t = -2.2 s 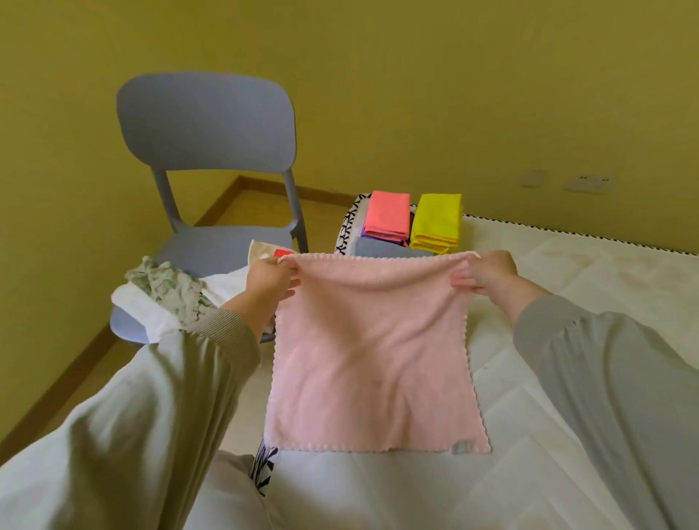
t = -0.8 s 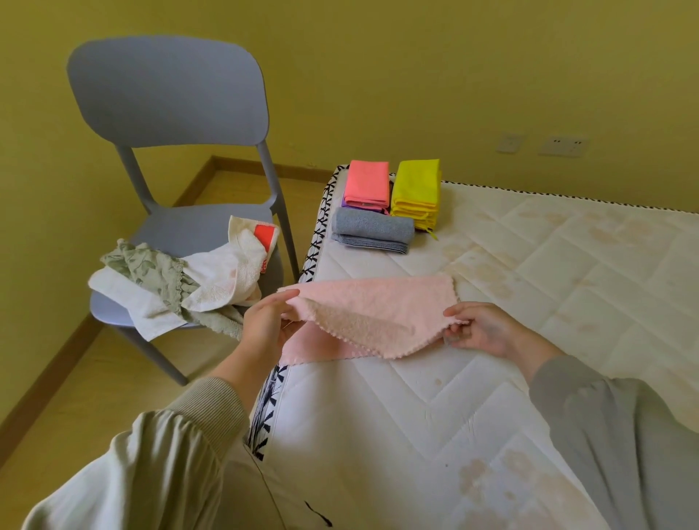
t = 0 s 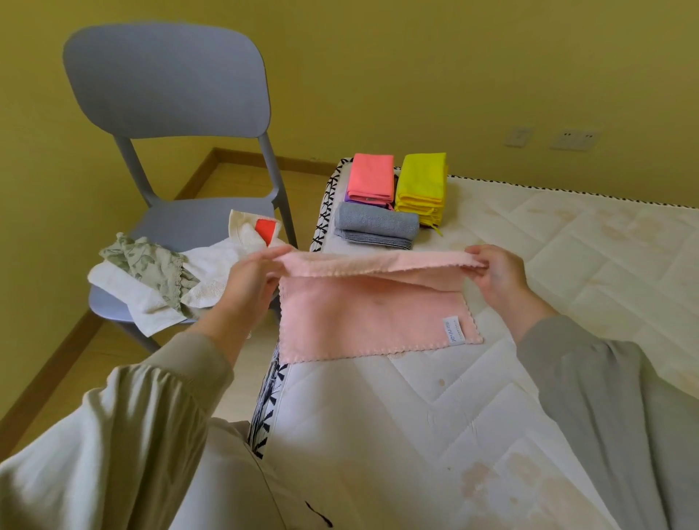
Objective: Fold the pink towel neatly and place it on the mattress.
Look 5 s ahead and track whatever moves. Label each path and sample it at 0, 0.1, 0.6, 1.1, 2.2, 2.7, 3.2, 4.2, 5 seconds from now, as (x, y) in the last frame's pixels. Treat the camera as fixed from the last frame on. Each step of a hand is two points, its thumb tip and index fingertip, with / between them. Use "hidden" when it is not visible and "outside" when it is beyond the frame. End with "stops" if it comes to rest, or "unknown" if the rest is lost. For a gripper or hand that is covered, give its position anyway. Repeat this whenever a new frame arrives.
light pink towel: (377, 301) (378, 306) (374, 310) (374, 311) (374, 324) (377, 325) (383, 326) (375, 323) (376, 321)
left hand: (280, 276)/(292, 253) (278, 303)/(290, 287) (278, 335)/(289, 325) (272, 348)/(280, 336) (325, 313)/(326, 287) (352, 320)/(348, 290) (351, 321)/(346, 290) (351, 325)/(343, 296) (338, 312)/(323, 281)
right hand: (472, 265)/(467, 253) (475, 286)/(468, 276) (481, 320)/(464, 310) (478, 333)/(471, 323) (396, 312)/(396, 289) (400, 284)/(408, 270) (456, 280)/(457, 288) (399, 271)/(402, 263) (408, 284)/(417, 264)

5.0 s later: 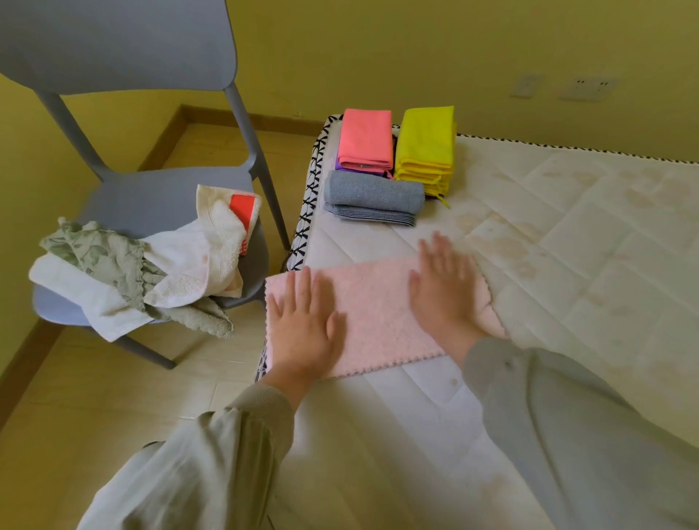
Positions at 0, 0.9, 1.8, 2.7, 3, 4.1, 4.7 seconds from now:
light pink towel: (380, 316) (384, 316) (358, 284) (319, 250) (344, 240) (380, 329) (378, 277)
left hand: (335, 309)/(316, 272) (352, 328)/(345, 291) (339, 166)/(325, 121) (226, 72)/(204, 133) (195, 79)/(202, 99) (314, 237)/(320, 248) (326, 188)/(337, 186)
right hand: (415, 271)/(425, 246) (464, 295)/(478, 294) (363, 187)/(357, 163) (419, 135)/(427, 134) (434, 103)/(469, 104) (443, 229)/(453, 244) (433, 169)/(431, 185)

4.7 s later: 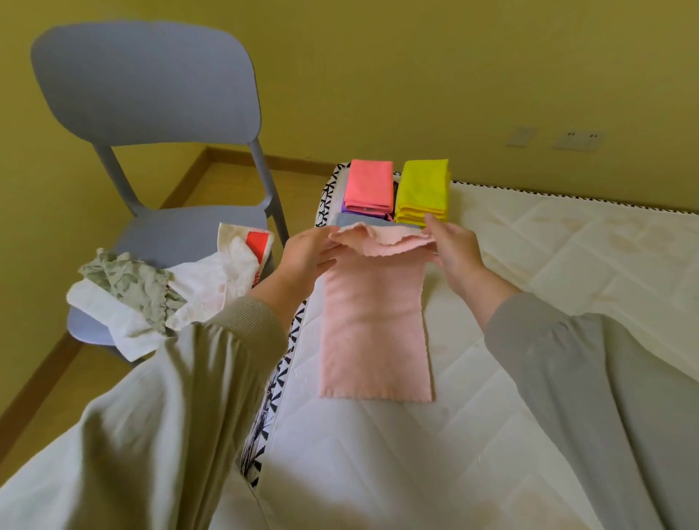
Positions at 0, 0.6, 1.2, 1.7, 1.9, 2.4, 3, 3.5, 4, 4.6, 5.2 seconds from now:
light pink towel: (375, 311) (374, 343) (374, 351) (370, 351) (370, 349) (377, 350) (377, 348) (377, 348) (375, 362) (371, 364) (378, 363)
left hand: (331, 232)/(340, 231) (326, 380)/(320, 365) (326, 347)/(330, 324) (355, 345)/(355, 311) (351, 342)/(348, 308) (326, 325)/(325, 333) (335, 333)/(329, 329) (323, 335)/(335, 332) (330, 357)/(337, 328) (359, 363)/(359, 328) (348, 365)/(339, 334)
right hand: (423, 219)/(422, 232) (425, 365)/(434, 348) (417, 355)/(422, 331) (382, 337)/(387, 308) (390, 333)/(400, 304) (424, 327)/(429, 330) (409, 338)/(410, 332) (427, 336)/(411, 330) (415, 354)/(403, 339) (377, 362)/(380, 333) (399, 357)/(422, 351)

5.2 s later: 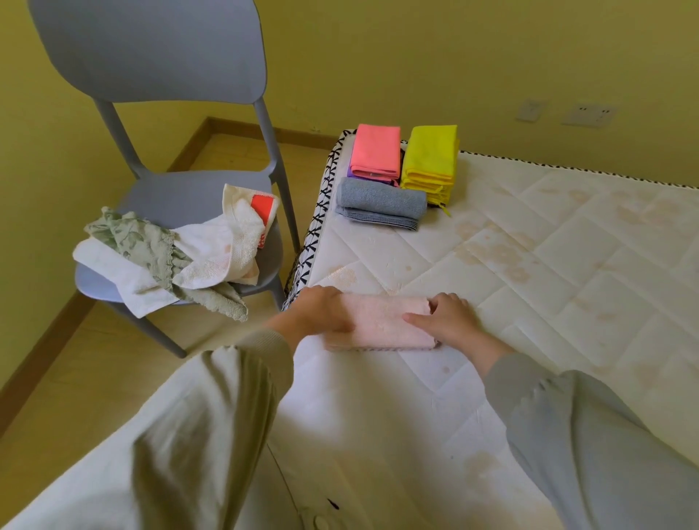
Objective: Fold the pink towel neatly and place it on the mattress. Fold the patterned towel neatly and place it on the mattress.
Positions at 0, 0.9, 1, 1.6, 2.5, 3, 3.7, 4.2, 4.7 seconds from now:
light pink towel: (380, 322) (411, 276) (421, 264) (471, 224) (457, 223) stops
green leaf-patterned towel: (145, 247) (145, 247) (145, 247) (145, 247) (145, 247) (145, 247) (149, 249) (115, 158) (93, 160)
left hand: (351, 321)/(343, 293) (390, 294)/(380, 286) (394, 267)/(386, 275) (382, 275)/(357, 249) (380, 288)/(364, 251) (245, 275)/(254, 261) (143, 231)/(136, 235) (38, 75)/(35, 76) outside
right hand: (402, 315)/(424, 312) (414, 273)/(410, 267) (427, 261)/(424, 253) (479, 230)/(478, 222) (430, 257)/(428, 255) (304, 252)/(309, 242) (227, 278)/(230, 245) (188, 203)/(208, 190) (91, 73)/(106, 21)

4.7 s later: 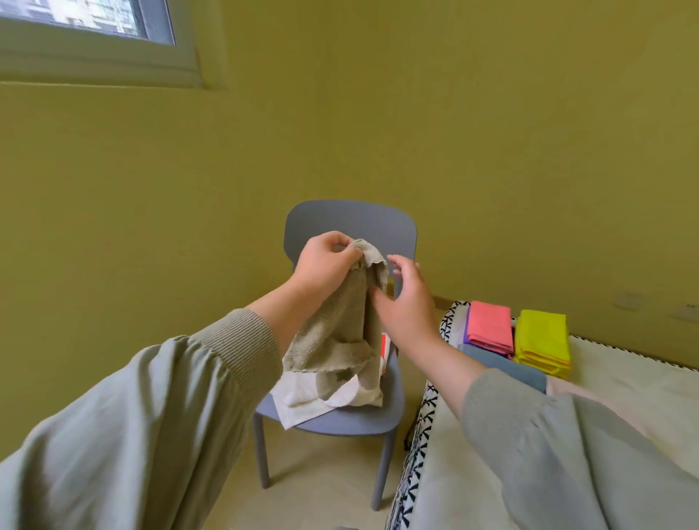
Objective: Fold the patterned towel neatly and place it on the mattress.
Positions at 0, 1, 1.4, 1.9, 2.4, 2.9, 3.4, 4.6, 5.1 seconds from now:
green leaf-patterned towel: (341, 322) (510, 372) (508, 355) (440, 330) (525, 376) (533, 499) (499, 489) (501, 484) (503, 490)
left hand: (357, 246)/(361, 250) (541, 257)/(515, 279) (432, 268)/(444, 280) (385, 231)/(374, 262) (394, 292)/(415, 308) (424, 364)/(423, 373) (429, 394)/(438, 394) (432, 490)/(429, 502) (424, 501)/(426, 522)
right hand: (371, 282)/(383, 257) (565, 155)/(587, 199) (542, 153)/(647, 191) (601, 157)/(589, 174) outside (666, 385)/(691, 414) (577, 423)/(565, 429) outside outside

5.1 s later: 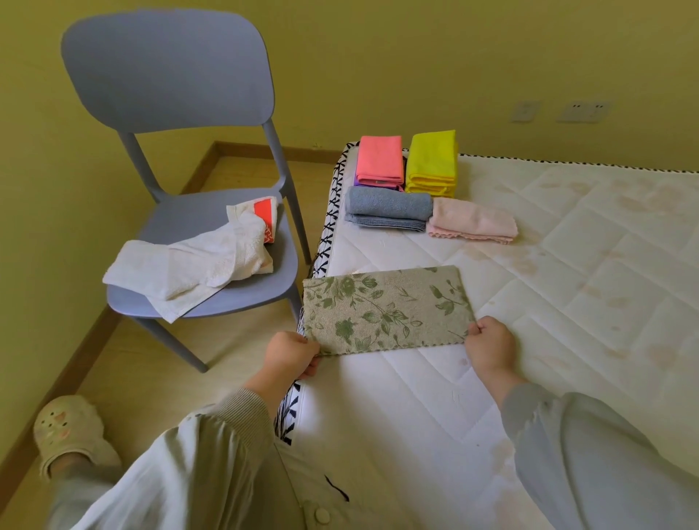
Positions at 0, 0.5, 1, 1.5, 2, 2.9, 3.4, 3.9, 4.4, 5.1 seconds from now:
green leaf-patterned towel: (388, 311) (384, 311) (387, 312) (383, 313) (390, 312) (372, 264) (351, 234) (372, 311) (370, 283) (370, 311)
left hand: (315, 343)/(316, 359) (354, 297)/(354, 268) (360, 305)/(351, 278) (348, 306)/(334, 279) (350, 307)/(338, 276) (350, 169)/(335, 195) (313, 145)/(320, 167) (328, 230)/(330, 248) (320, 216)/(335, 224) (336, 339)/(315, 311)
right hand: (477, 330)/(475, 339) (388, 292)/(387, 273) (424, 288)/(431, 265) (442, 287)/(459, 275) (439, 274)/(442, 280) (360, 207)/(377, 192) (413, 176)/(403, 169) (406, 240)/(431, 239) (408, 204)/(400, 219) (410, 336)/(414, 320)

